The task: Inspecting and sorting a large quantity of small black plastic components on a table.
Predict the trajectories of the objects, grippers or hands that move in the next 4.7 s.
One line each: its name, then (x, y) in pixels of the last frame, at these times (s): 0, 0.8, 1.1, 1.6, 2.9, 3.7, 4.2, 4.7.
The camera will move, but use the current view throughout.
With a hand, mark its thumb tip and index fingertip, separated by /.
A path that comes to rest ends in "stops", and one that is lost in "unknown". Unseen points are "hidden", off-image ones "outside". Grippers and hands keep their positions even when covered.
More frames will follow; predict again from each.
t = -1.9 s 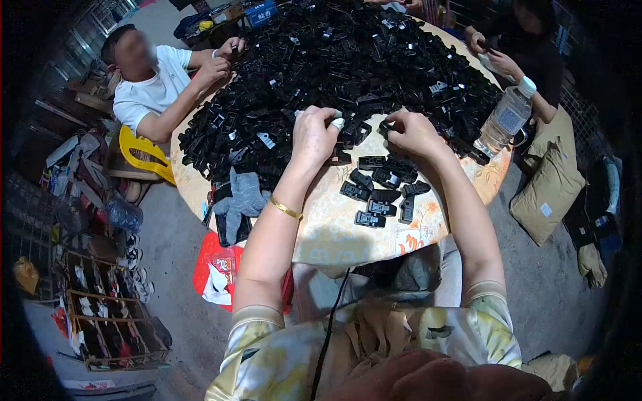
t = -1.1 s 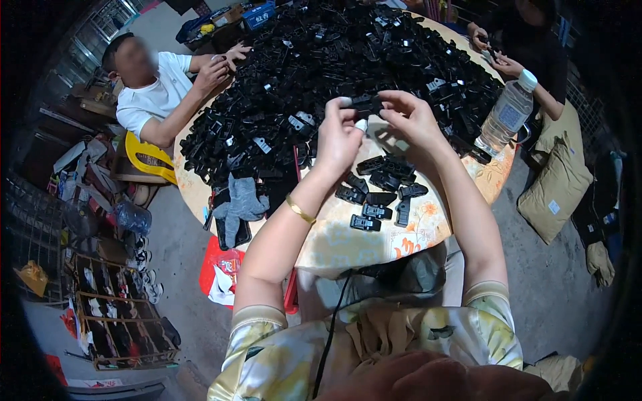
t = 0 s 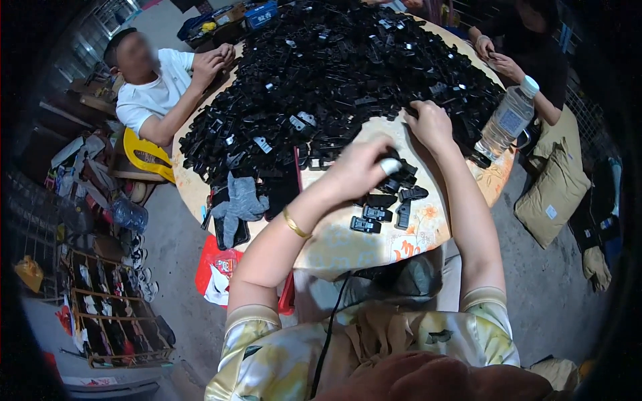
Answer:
black plastic buckle: hidden hidden (367, 123) (369, 120) (389, 179) hidden hidden hidden
black plastic buckle: hidden hidden hidden hidden hidden (367, 118) (379, 127) (364, 119)
left hand: (392, 162)/(392, 147) (352, 140)/(351, 131) (361, 132)/(357, 120) (372, 137)/(372, 117) (397, 192)/(401, 171) (375, 138)/(362, 109) (380, 136)/(374, 115) (362, 129)/(357, 107)
right hand: (410, 115)/(414, 108) (405, 130)/(408, 120) (404, 130)/(406, 119) (380, 127)/(376, 110) (407, 128)/(407, 114) (369, 127)/(369, 115) (389, 138)/(383, 121) (371, 133)/(371, 110)

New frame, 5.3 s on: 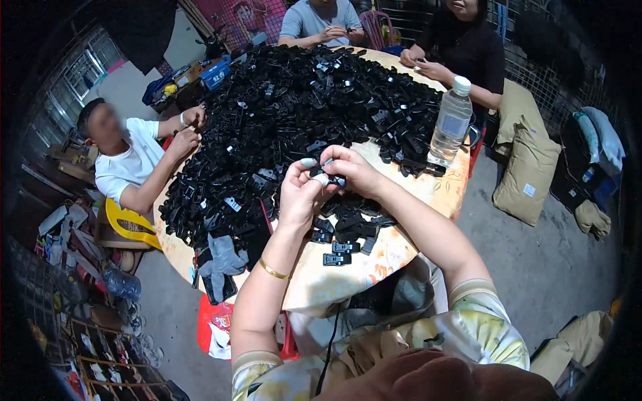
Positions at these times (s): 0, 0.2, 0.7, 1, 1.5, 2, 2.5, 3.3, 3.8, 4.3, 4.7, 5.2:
black plastic buckle: hidden hidden hidden hidden (317, 172) (302, 177) (308, 165) (319, 181) (332, 228) stops
black plastic buckle: hidden hidden hidden hidden hidden hidden hidden hidden (331, 178) (312, 163) stops
left hand: (322, 176)/(314, 161) (322, 180)/(317, 162) (322, 182)/(318, 168) (325, 163)/(319, 156) (316, 173)/(315, 161) (311, 181)/(296, 158) (310, 174)/(298, 151) (331, 190)/(322, 163) (333, 184)/(327, 167) (318, 170)/(316, 162) (315, 173)/(312, 161) (315, 172)/(312, 158)
right hand: (324, 168)/(319, 164) (328, 169)/(322, 165) (351, 148)/(356, 145) (352, 169)/(357, 153) (344, 174)/(344, 162) (328, 156)/(324, 141) (322, 175)/(316, 155) (346, 142)/(340, 135) (350, 162)/(350, 153) (326, 166)/(324, 154) (324, 168)/(316, 156) (325, 170)/(317, 145)

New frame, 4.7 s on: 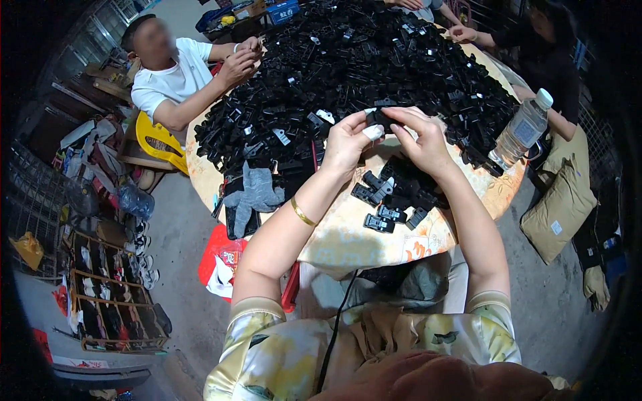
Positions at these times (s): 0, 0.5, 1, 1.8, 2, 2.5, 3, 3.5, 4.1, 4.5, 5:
black plastic buckle: (378, 118) (380, 115) (379, 135) hidden hidden hidden hidden hidden hidden hidden hidden
black plastic buckle: hidden hidden hidden (362, 139) (371, 135) (378, 121) (375, 129) hidden hidden hidden hidden
black plastic buckle: hidden hidden hidden hidden hidden hidden hidden hidden hidden (358, 121) (376, 122)
left hand: (381, 128)/(379, 115) (382, 127)/(381, 112) (387, 136)/(386, 115) (349, 143)/(349, 132) (366, 142)/(364, 127) (378, 135)/(377, 114) (368, 126)/(371, 112) (407, 196)/(416, 171) (363, 152)/(359, 138) (363, 133)/(356, 118) (374, 136)/(373, 122)
right hand: (392, 126)/(387, 111) (392, 128)/(392, 100) (424, 103)/(423, 94) (389, 137)/(397, 128) (384, 133)/(393, 123) (391, 131)/(390, 118) (382, 138)/(380, 111) (404, 123)/(399, 104) (409, 123)/(409, 115) (400, 118)/(395, 101) (392, 127)/(388, 104)

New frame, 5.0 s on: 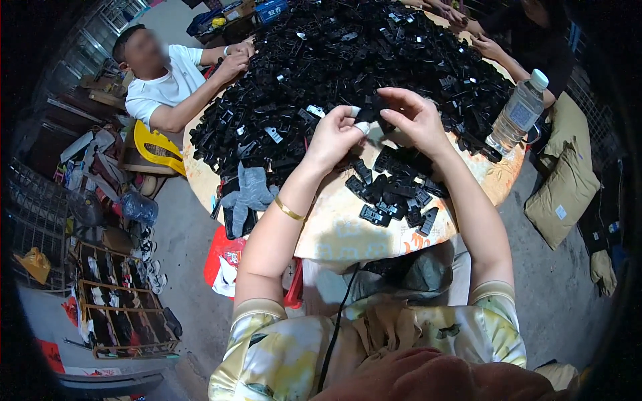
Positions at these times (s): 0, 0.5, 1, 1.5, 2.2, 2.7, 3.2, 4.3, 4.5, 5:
black plastic buckle: (367, 113) (371, 118) (371, 133) hidden hidden hidden hidden hidden hidden hidden
black plastic buckle: (375, 216) (375, 216) (375, 216) (375, 216) (375, 216) (375, 216) (375, 216) (375, 216) (380, 246) (391, 254)
black plastic buckle: (390, 210) (390, 210) (390, 210) (390, 210) (390, 210) (390, 210) (390, 210) (390, 210) (390, 210) (412, 246)
left hand: (366, 127)/(364, 114) (372, 122)/(370, 108) (382, 147)/(381, 110) (333, 138)/(332, 125) (342, 138)/(345, 121) (359, 149)/(359, 137) (361, 181)/(367, 157) (357, 225)/(366, 196) (377, 248)/(373, 201) (372, 264)/(388, 231)
right hand: (383, 117)/(378, 94) (380, 127)/(373, 98) (396, 102)/(397, 90) (384, 119)/(386, 107) (400, 116)/(402, 111) (399, 155)/(398, 149) (417, 217)/(423, 162) (450, 254)/(451, 234) (464, 247)/(448, 234) (450, 257)/(440, 239)

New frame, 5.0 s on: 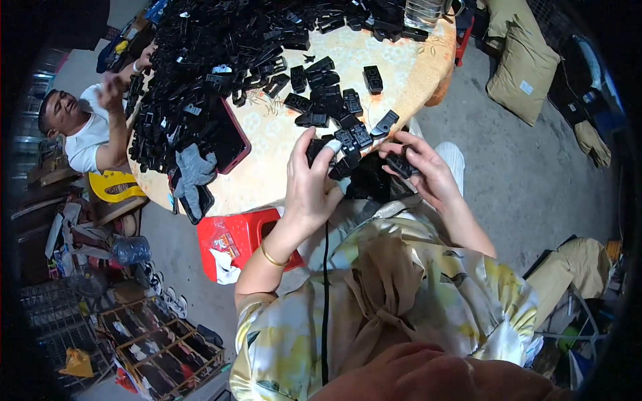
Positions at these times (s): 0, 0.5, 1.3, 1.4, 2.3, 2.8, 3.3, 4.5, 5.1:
black plastic buckle: (372, 79) (372, 79) (351, 131) (354, 136) hidden hidden hidden hidden hidden
handful of black plastic buckles: (315, 88) (315, 88) (315, 88) (315, 88) (322, 79) (334, 118) (380, 199) hidden hidden
left hand: (334, 185)/(332, 145) (354, 196)/(363, 166) (356, 206)/(368, 190) (358, 210)/(368, 195) (310, 99)/(300, 71) (320, 130)/(319, 106) (390, 205)/(382, 167) (329, 101)/(316, 71) (176, 87)/(155, 104)
right hand: (413, 149)/(396, 135) (385, 120)/(388, 87) (375, 142)/(370, 131) (377, 147)/(373, 137) (340, 76)/(326, 52) (340, 141)/(323, 104) (382, 209)/(375, 180) (230, 62)/(214, 51) (284, 45)/(282, 30)

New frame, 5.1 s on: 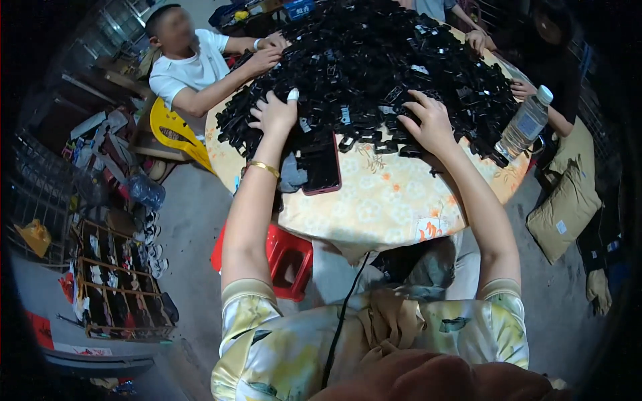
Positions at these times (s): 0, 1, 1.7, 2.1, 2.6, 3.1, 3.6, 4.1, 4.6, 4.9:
black plastic buckle: hidden hidden hidden (402, 112) (402, 112) (401, 116) (395, 111) (390, 118) (429, 203) (421, 206)
left hand: (299, 93)/(271, 93) (307, 103)/(281, 102) (389, 94)/(386, 84) (392, 123)/(392, 109) (388, 115)/(399, 111) (387, 116)/(396, 106) (401, 125)/(397, 101) (399, 119)/(391, 100) (429, 213)/(434, 193) (404, 161)/(401, 148)
right hand: (405, 118)/(409, 105) (408, 113)/(414, 102) (419, 109)/(425, 100) (418, 108)/(420, 97) (412, 117)/(412, 100) (410, 121)/(409, 103) (408, 119)/(406, 103) (401, 128)/(399, 111) (418, 121)/(418, 108) (407, 122)/(409, 109)

